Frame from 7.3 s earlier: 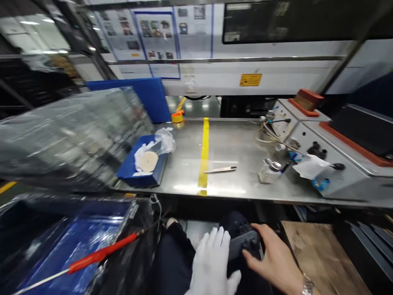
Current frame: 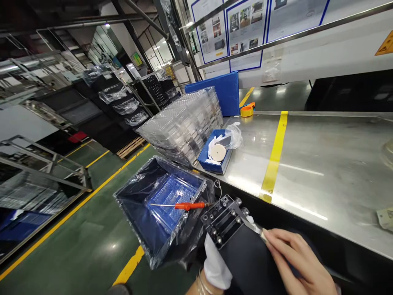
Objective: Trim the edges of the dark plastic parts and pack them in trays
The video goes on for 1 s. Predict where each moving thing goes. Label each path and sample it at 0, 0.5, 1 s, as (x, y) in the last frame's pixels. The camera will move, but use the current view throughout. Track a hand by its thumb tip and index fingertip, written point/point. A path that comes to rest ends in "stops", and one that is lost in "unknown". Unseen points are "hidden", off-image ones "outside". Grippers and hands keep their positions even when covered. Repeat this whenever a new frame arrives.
slim trimming knife: (263, 234) (263, 232) (274, 234)
right hand: (274, 252)/(265, 239) (272, 243)/(264, 232) (278, 248)/(270, 234)

